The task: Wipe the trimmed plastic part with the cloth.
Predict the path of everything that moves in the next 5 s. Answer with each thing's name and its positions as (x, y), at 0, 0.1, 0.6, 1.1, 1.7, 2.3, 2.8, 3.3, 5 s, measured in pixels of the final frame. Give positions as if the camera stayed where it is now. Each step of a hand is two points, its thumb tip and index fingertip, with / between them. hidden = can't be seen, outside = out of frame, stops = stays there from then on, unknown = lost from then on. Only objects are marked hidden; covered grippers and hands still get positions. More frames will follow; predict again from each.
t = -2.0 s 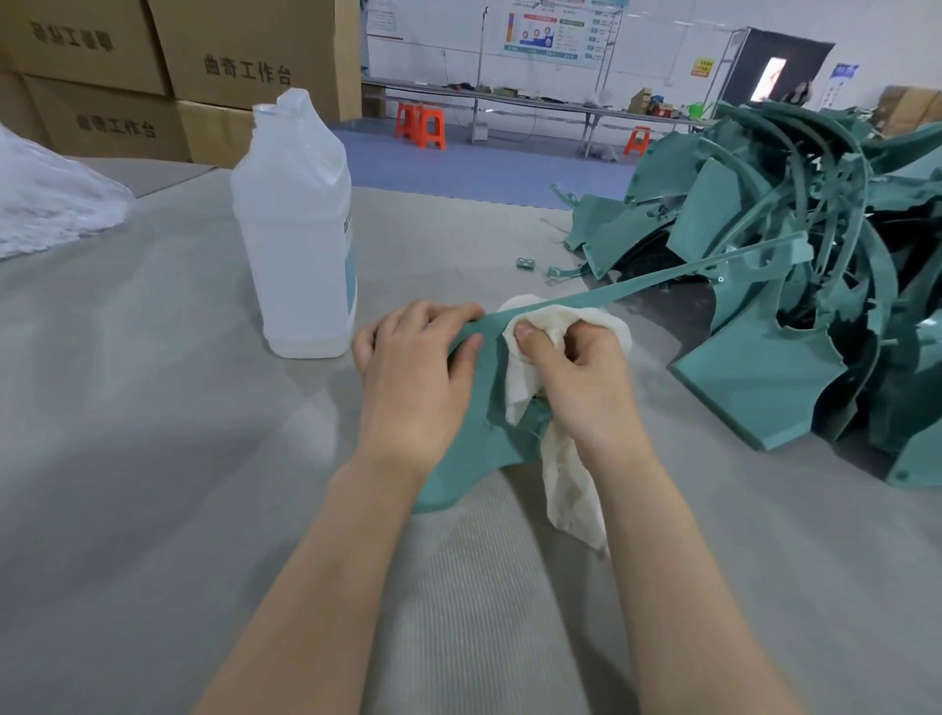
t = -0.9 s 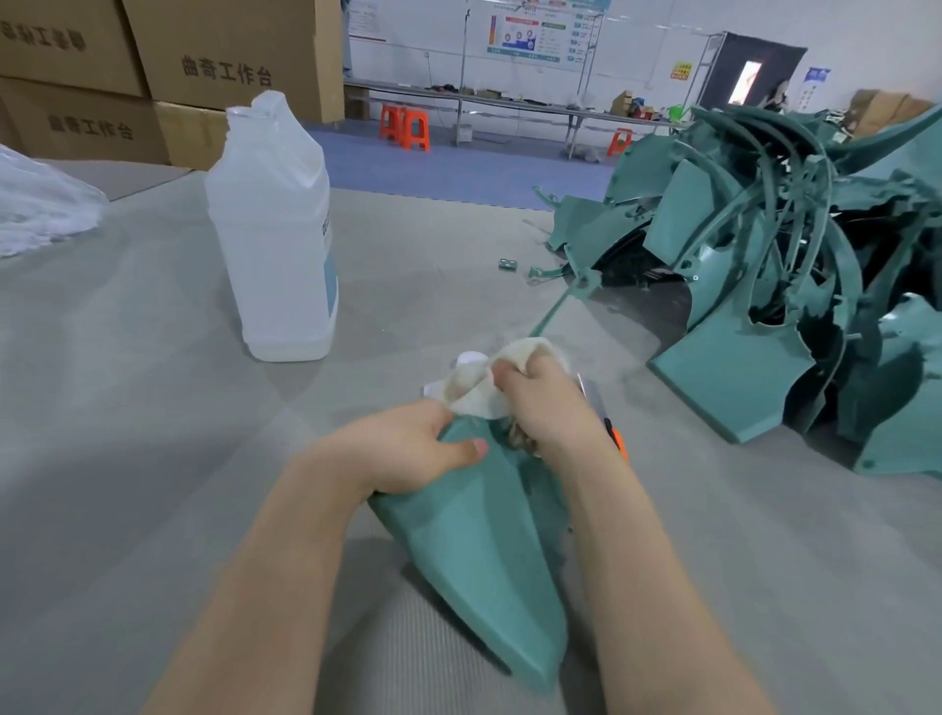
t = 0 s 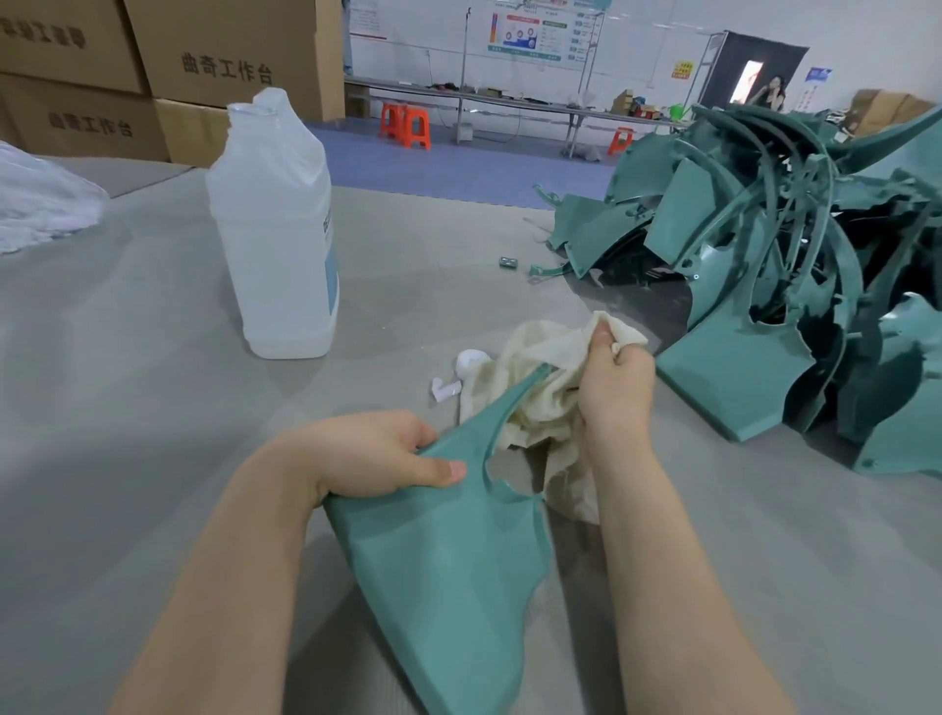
green plastic part with long curved arm: (449, 545) (454, 545) (457, 537) (437, 418) (444, 421) (438, 394) (358, 316) (355, 302) (513, 336)
off-white cloth: (545, 398) (552, 400) (560, 402) (481, 373) (492, 365) (558, 333) (483, 394) (484, 379) hidden
left hand: (473, 471)/(452, 493) (476, 470)/(457, 492) (476, 468)/(455, 491) (429, 345)/(431, 365) (429, 349)/(438, 368) (389, 336)/(400, 353) (369, 323)/(380, 345) (362, 304)/(362, 339) (456, 318)/(456, 319)
right hand: (607, 316)/(586, 352) (623, 315)/(607, 362) (649, 313)/(612, 344) (457, 358)/(464, 345) (499, 332)/(503, 382) (557, 269)/(558, 231) (395, 386)/(384, 343) (416, 371)/(421, 336) unknown

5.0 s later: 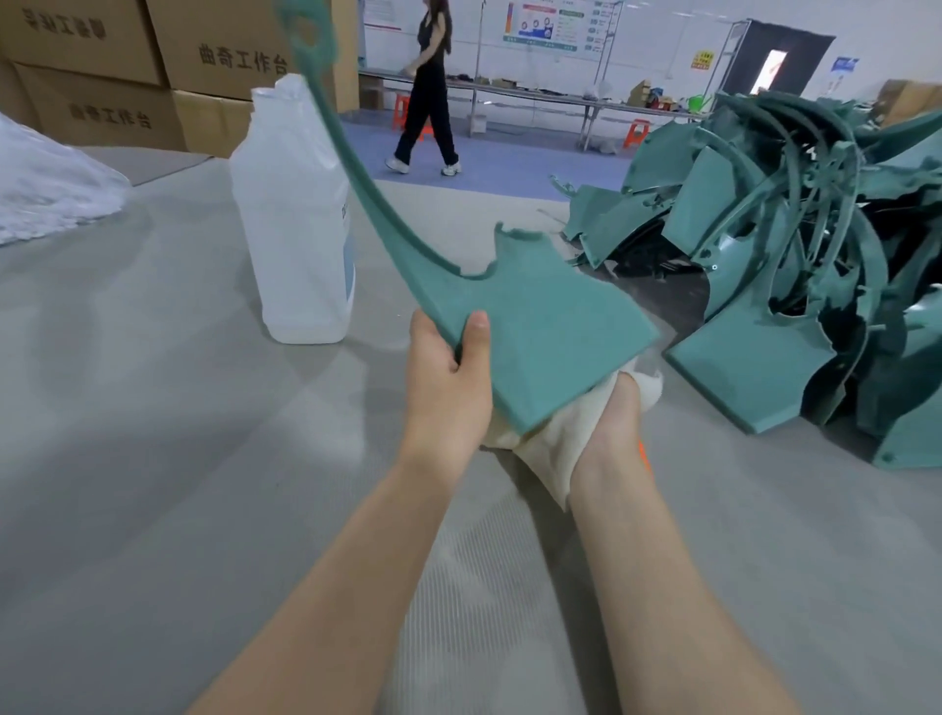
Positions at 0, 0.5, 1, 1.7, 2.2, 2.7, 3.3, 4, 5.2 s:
green plastic part with long curved arm: (530, 321) (514, 309) (514, 307) (482, 376) (483, 383) (508, 287) (468, 332) (482, 261) (464, 295)
off-white cloth: hidden hidden (566, 393) (560, 391) (562, 393) (550, 388) (576, 399) (488, 351) (522, 347)
left hand: (473, 302)/(473, 304) (456, 302)/(460, 283) (470, 303)/(478, 287) (453, 311)/(473, 318) (434, 329)/(457, 328) (592, 323)/(556, 311) (422, 307)/(445, 303) (457, 294)/(497, 303) (441, 285)/(477, 284)

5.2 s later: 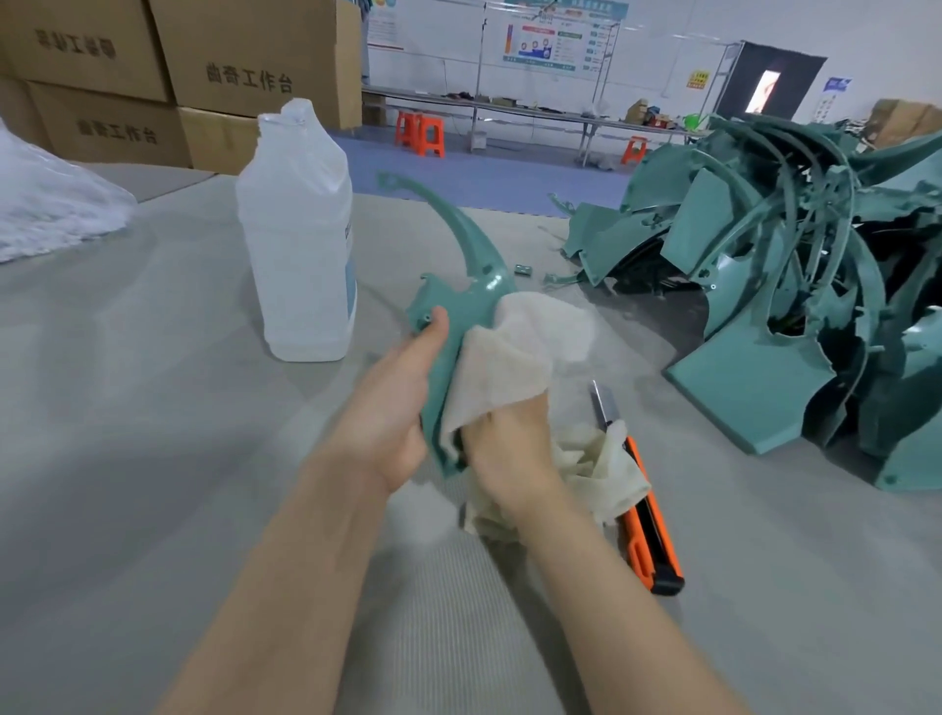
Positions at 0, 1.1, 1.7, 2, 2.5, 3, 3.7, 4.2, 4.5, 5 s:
green plastic part with long curved arm: (465, 317) (510, 324) (486, 368) (480, 424) (479, 371) (478, 324) (402, 314) (445, 329) (459, 334) (448, 342)
off-white cloth: (523, 369) (435, 352) (551, 334) (551, 327) (585, 353) (612, 373) (595, 426) (593, 316) (525, 297) (534, 313)
left hand: (443, 307)/(478, 305) (420, 295)/(468, 314) (475, 330)/(499, 322) (487, 362)/(506, 376) unknown
right hand: (462, 374)/(447, 355) (398, 380)/(434, 319) (553, 353)/(540, 368) (554, 312)/(538, 301) unknown

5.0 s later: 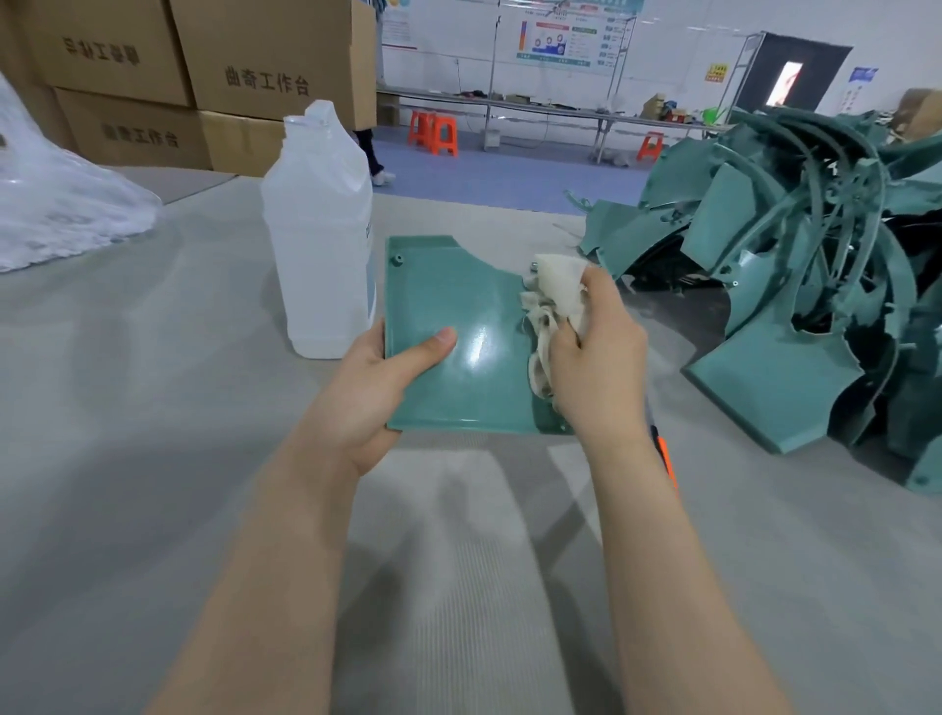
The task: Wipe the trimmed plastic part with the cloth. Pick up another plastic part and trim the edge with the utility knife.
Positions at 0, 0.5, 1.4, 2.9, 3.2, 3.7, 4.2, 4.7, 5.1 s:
green plastic part with long curved arm: (468, 339) (520, 348) (420, 271) (466, 426) (457, 381) (468, 368) (226, 307) hidden hidden
off-white cloth: (553, 310) (407, 239) (525, 442) (450, 337) (498, 344) (514, 326) (477, 423) stops
left hand: (449, 333)/(457, 306) (373, 286)/(440, 272) (425, 281)/(439, 255) (468, 365)/(496, 326) (447, 333)/(449, 305) (450, 326)/(455, 304) (163, 310)/(145, 285) unknown
right hand: (559, 314)/(558, 270) (414, 260)/(432, 212) (525, 335)/(526, 363) (465, 344)/(444, 304) (527, 369)/(508, 366) (534, 352)/(529, 336) (414, 297)/(404, 308) outside unknown

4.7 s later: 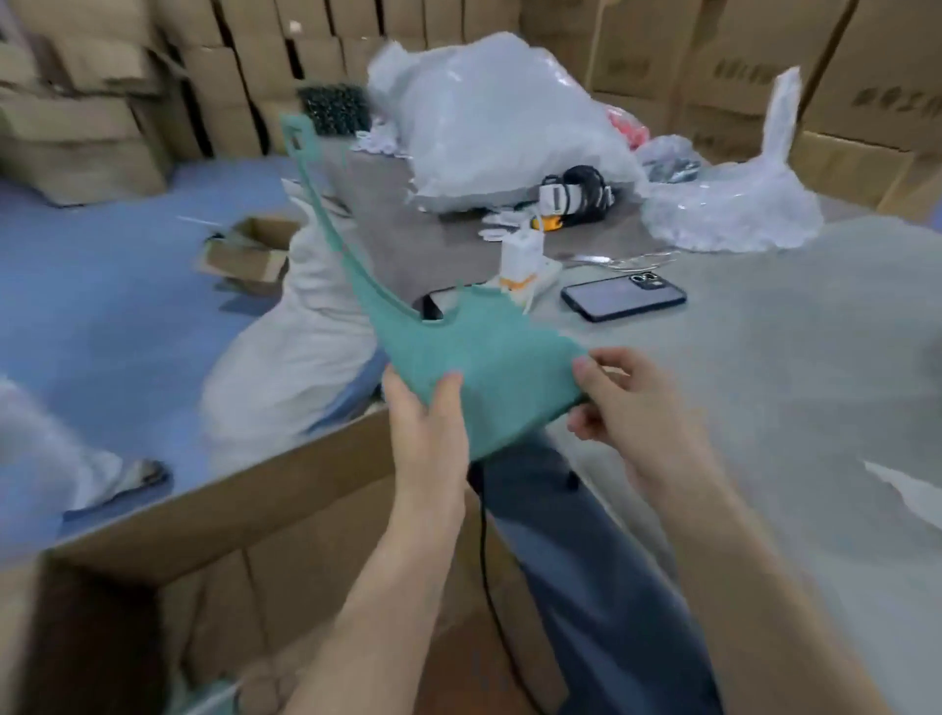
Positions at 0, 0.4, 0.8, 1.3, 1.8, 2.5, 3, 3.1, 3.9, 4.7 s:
green plastic part with long curved arm: (483, 361) (190, 701) (190, 701) hidden hidden hidden hidden hidden hidden hidden
left hand: (444, 371)/(414, 344) (340, 438)/(298, 417) (774, 362)/(787, 329) unknown
right hand: (575, 363)/(573, 365) (381, 477)/(397, 423) (763, 404)/(744, 385) unknown

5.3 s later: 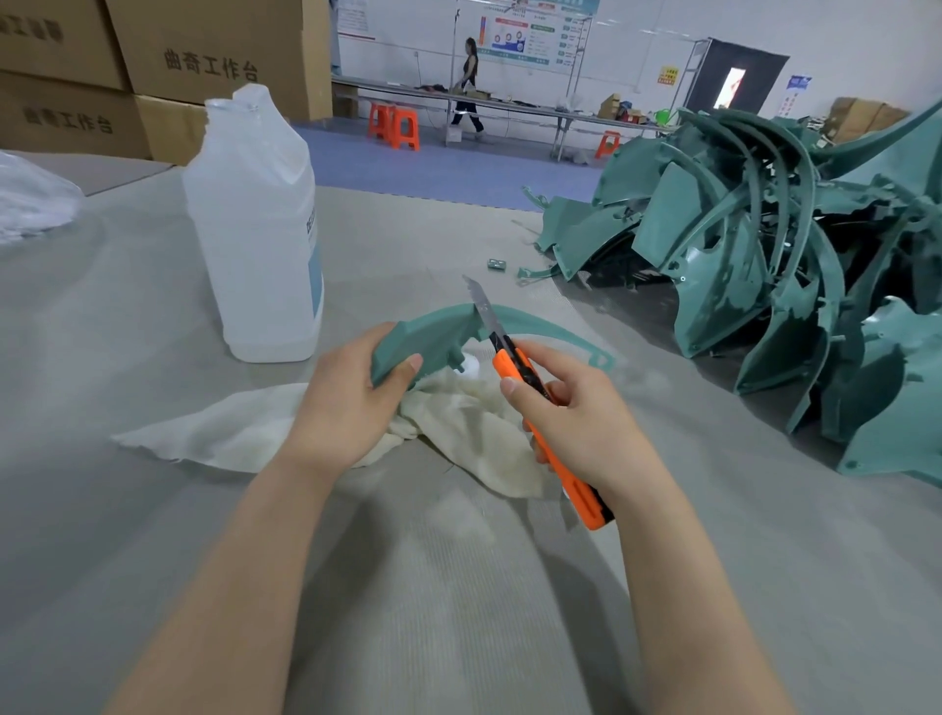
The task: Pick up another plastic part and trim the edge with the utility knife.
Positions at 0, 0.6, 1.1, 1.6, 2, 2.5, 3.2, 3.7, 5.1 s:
orange and black utility knife: (540, 405) (535, 408) (550, 403) (541, 419) (497, 429) (530, 425) (570, 398) (488, 394) (586, 398)
left hand: (414, 352)/(423, 335) (411, 351)/(417, 335) (427, 357)/(435, 358) (425, 357)/(434, 352) (430, 359)/(438, 354) (428, 358)/(439, 349) (426, 339)/(441, 320) (416, 345)/(426, 342) (414, 355)/(427, 347)
right hand: (502, 376)/(496, 340) (503, 373)/(498, 339) (521, 362)/(513, 329) (511, 376)/(496, 342) (464, 401)/(442, 356) (498, 381)/(489, 345) (536, 355)/(555, 346) (471, 377)/(460, 333) (567, 370)/(564, 356)

